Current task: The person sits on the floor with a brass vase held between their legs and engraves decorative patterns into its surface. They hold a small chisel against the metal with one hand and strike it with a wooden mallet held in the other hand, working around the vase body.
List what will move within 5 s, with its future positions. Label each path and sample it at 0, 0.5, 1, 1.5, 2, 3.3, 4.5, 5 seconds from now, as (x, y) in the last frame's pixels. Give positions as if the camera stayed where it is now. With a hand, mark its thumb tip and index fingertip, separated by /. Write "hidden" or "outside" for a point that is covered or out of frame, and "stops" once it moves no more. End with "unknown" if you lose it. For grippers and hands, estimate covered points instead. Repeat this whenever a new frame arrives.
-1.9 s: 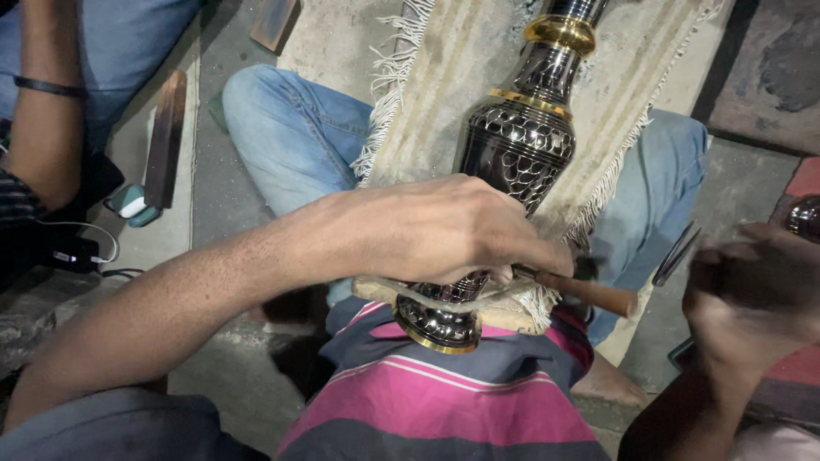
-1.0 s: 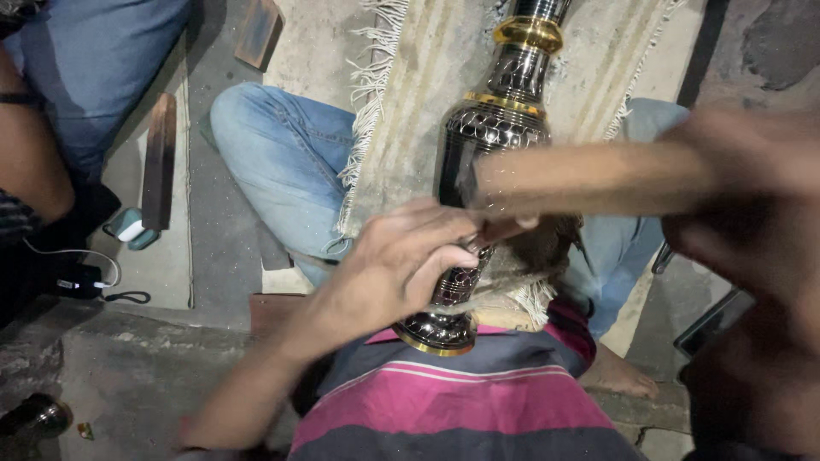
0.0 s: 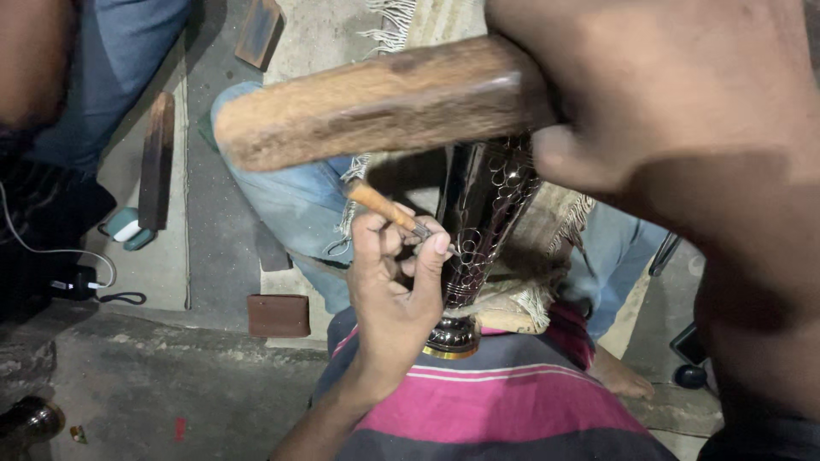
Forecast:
small wooden-handled chisel: (395, 214) (397, 215) (450, 215) (495, 220) (536, 253) (524, 255) (358, 31) outside
wooden mallet stick: (391, 102) (346, 110) (510, 123) (746, 126) (710, 235) (767, 221) (600, 87) (598, 105)
left hand: (441, 239)/(410, 220) (442, 238)/(413, 219) (460, 243)/(450, 217) (472, 254)/(473, 218) (474, 265)/(521, 232) (459, 256)/(504, 236) (412, 94)/(383, 57) (448, 0)/outside
right hand: (555, 116)/(535, 58) (534, 107)/(527, 64) (651, 145)/(606, 83) (688, 209)/(672, 150) (579, 232)/(607, 212) (699, 255)/(705, 201) (548, 170)/(593, 137) (531, 188)/(559, 140)

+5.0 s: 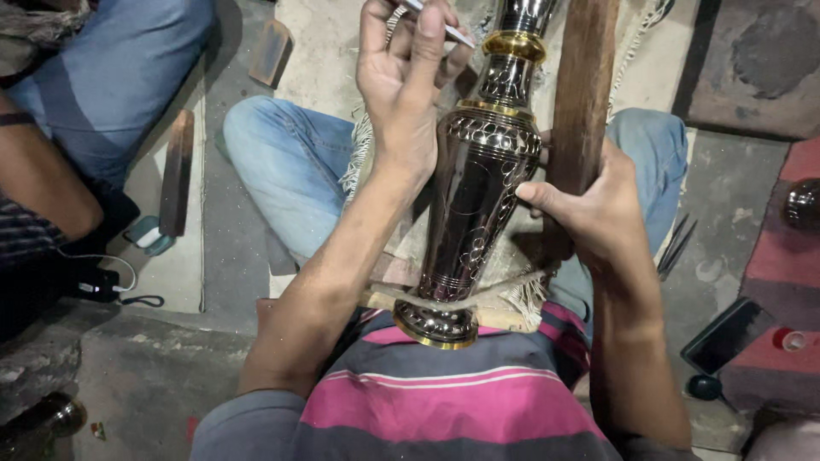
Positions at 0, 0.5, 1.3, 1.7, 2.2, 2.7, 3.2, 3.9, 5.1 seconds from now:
small wooden-handled chisel: (423, 10) (446, 210) (411, 210) (463, 222) (480, 210) (514, 216) (544, 242) (549, 286) (479, 205)
wooden mallet stick: (579, 109) (664, 141) (323, 98) (441, 149) (717, 110) (618, 161) (708, 278) (685, 304) (648, 101)
left hand: (432, 16)/outside (462, 233)/(446, 197) (453, 231)/(432, 215) (464, 237)/(461, 222) (471, 238)/(466, 207) (486, 244)/(492, 208) (488, 257)/(525, 233) (484, 253)/(546, 258) (457, 240)/(461, 211)
right hand: (519, 187)/(546, 143) (544, 189)/(574, 162) (593, 165)/(545, 93) (638, 178)/(597, 115) (638, 153)/(653, 107) (647, 193)/(667, 167) (620, 253)/(642, 267) (636, 272)/(672, 279) (682, 226)/(672, 165)

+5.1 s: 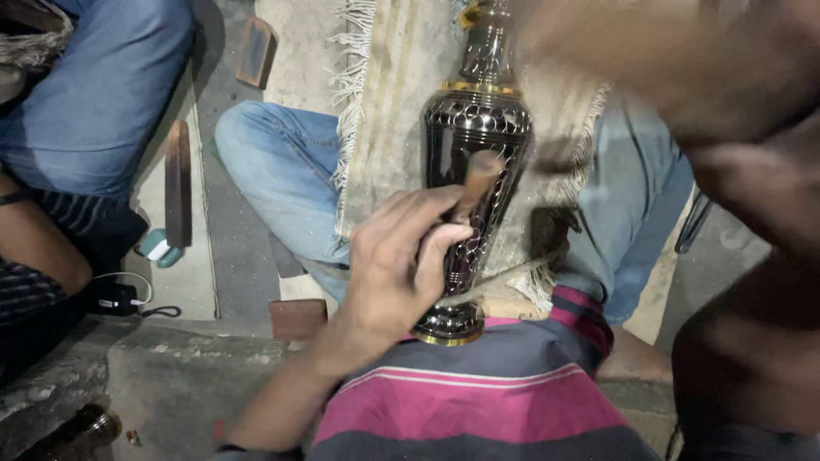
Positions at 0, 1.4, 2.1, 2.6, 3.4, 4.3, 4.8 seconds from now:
small wooden-handled chisel: (474, 190) (487, 184) (567, 245) (570, 250) (560, 253) (428, 191) (445, 201)
wooden mallet stick: (653, 58) (724, 49) (657, 269) (707, 251) (746, 275) (632, 112) (457, 127)
left hand: (454, 229)/(455, 198) (470, 217)/(470, 180) (477, 240)/(550, 224) (483, 227)/(547, 231) (474, 230)/(545, 227) (459, 208)/(431, 190) (460, 215)/(442, 201)
right hand: (700, 193)/(684, 127) (644, 114)/(662, 75) (627, 239)/(662, 236) (636, 255)/(677, 250) (637, 241)/(723, 214) (578, 149)/(612, 100) (634, 108)/(578, 48)

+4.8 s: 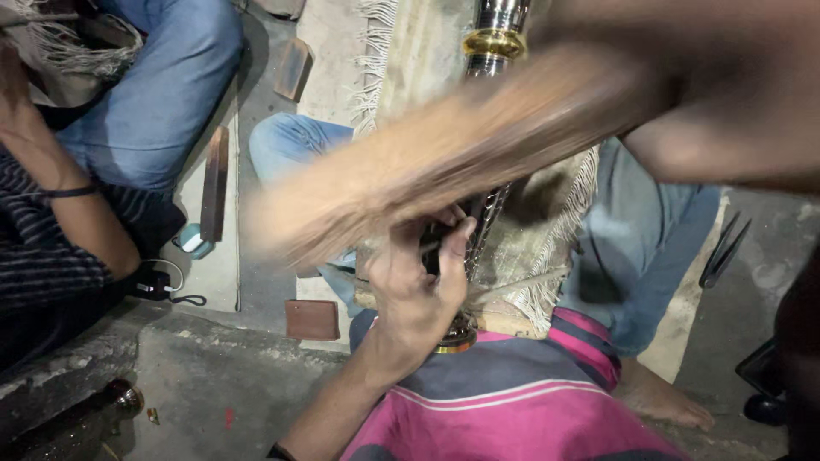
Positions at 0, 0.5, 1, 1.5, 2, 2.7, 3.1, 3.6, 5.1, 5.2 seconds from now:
black and gold engraved vase: (484, 207) (484, 207) (484, 207) (484, 207) (484, 207) (474, 160) (466, 160) stops
small wooden-handled chisel: (446, 215) (495, 197) (545, 207) (556, 216) (559, 272) (381, 1) (364, 38) (447, 181) (485, 187) (488, 186)
wooden mallet stick: (461, 147) (615, 133) (769, 193) (781, 219) (637, 300) (547, 90) (528, 96) (644, 96) (595, 55) (578, 80)
left hand: (460, 229)/(442, 215) (474, 237)/(481, 192) (481, 239)/(526, 200) (482, 231)/(536, 202) (493, 251)/(540, 256) (440, 48)/(420, 25) (415, 58)/(397, 50) (458, 216)/(445, 179) (470, 224)/(461, 189) (471, 226)/(466, 188)
right hand: (633, 138)/(578, 79) (670, 154)/(673, 114) (663, 205)/(711, 193) (664, 224)/(710, 200) (620, 275)/(633, 279) (511, 179)/(528, 136) (502, 179)/(543, 132) (577, 191)/(624, 150) (639, 135)/outside (664, 130)/outside

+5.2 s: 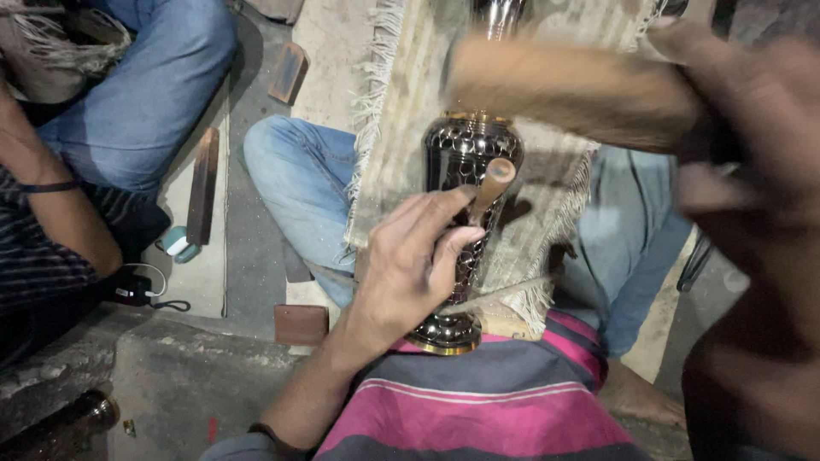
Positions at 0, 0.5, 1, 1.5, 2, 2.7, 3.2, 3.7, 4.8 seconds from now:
small wooden-handled chisel: (488, 193) (525, 206) (508, 184) (507, 228) (531, 267) (538, 276) (536, 287) (527, 260) (387, 175)
wooden mallet stick: (583, 92) (681, 147) (678, 250) (716, 233) (761, 265) (740, 308) (708, 288) (681, 245) (718, 255)
left hand: (471, 233)/(467, 196) (484, 242)/(501, 198) (476, 229)/(496, 191) (470, 258)/(488, 219) (466, 261)/(517, 245) (468, 263)/(526, 249) (464, 264)/(526, 257) (480, 267)/(505, 239) (409, 205)/(401, 176)
right hand: (664, 143)/(667, 4) (656, 178)/(703, 145) (612, 259)/(646, 248) (587, 244)/(624, 214) (662, 235)/(705, 240) (663, 266)/(708, 273) (659, 249)/(694, 250) (644, 236)/(679, 231) (578, 244)/(618, 219)

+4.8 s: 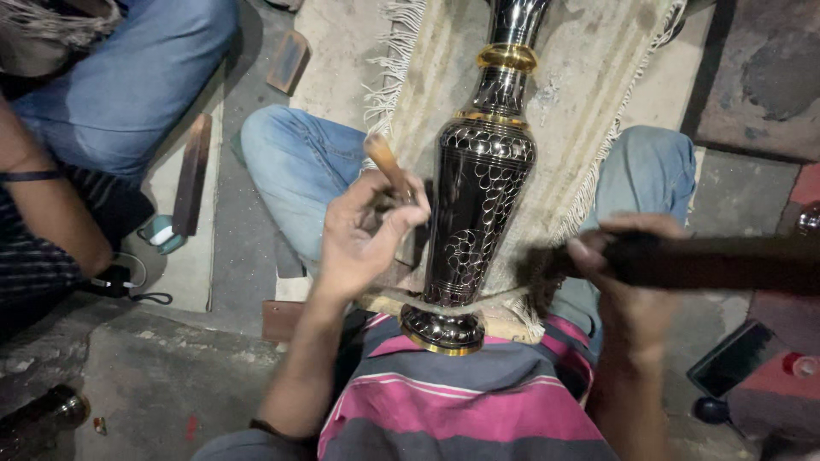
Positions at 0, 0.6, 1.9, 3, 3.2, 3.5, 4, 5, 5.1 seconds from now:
black and gold engraved vase: (484, 173) (487, 170) (509, 124) (509, 124) (509, 124) (509, 124) (509, 124) (485, 162) (486, 162)
small wooden-handled chisel: (392, 170) (394, 6) (467, 165) (574, 188) (580, 233) (583, 234) (577, 202) (411, 2) (406, 1)
wooden mallet stick: (711, 262) (563, 111) (574, 126) (749, 165) (735, 283) (716, 237) (733, 208) (551, 100) (550, 105)
left hand: (413, 201)/(407, 172) (436, 25)/outside (487, 190)/(467, 159) (511, 209)/(553, 179) (501, 212)/(568, 207) (515, 215)/(567, 209) (501, 197)/(553, 189) (455, 29)/(434, 11) (460, 28)/(437, 10)
right hand: (577, 247)/(616, 224) (504, 193)/(531, 140) (633, 183)/(624, 102) (700, 181)/(724, 152) (656, 234)/(699, 224) (680, 249)/(769, 223) (676, 184)/(774, 131) (507, 184)/(545, 132) (507, 182)/(555, 130)

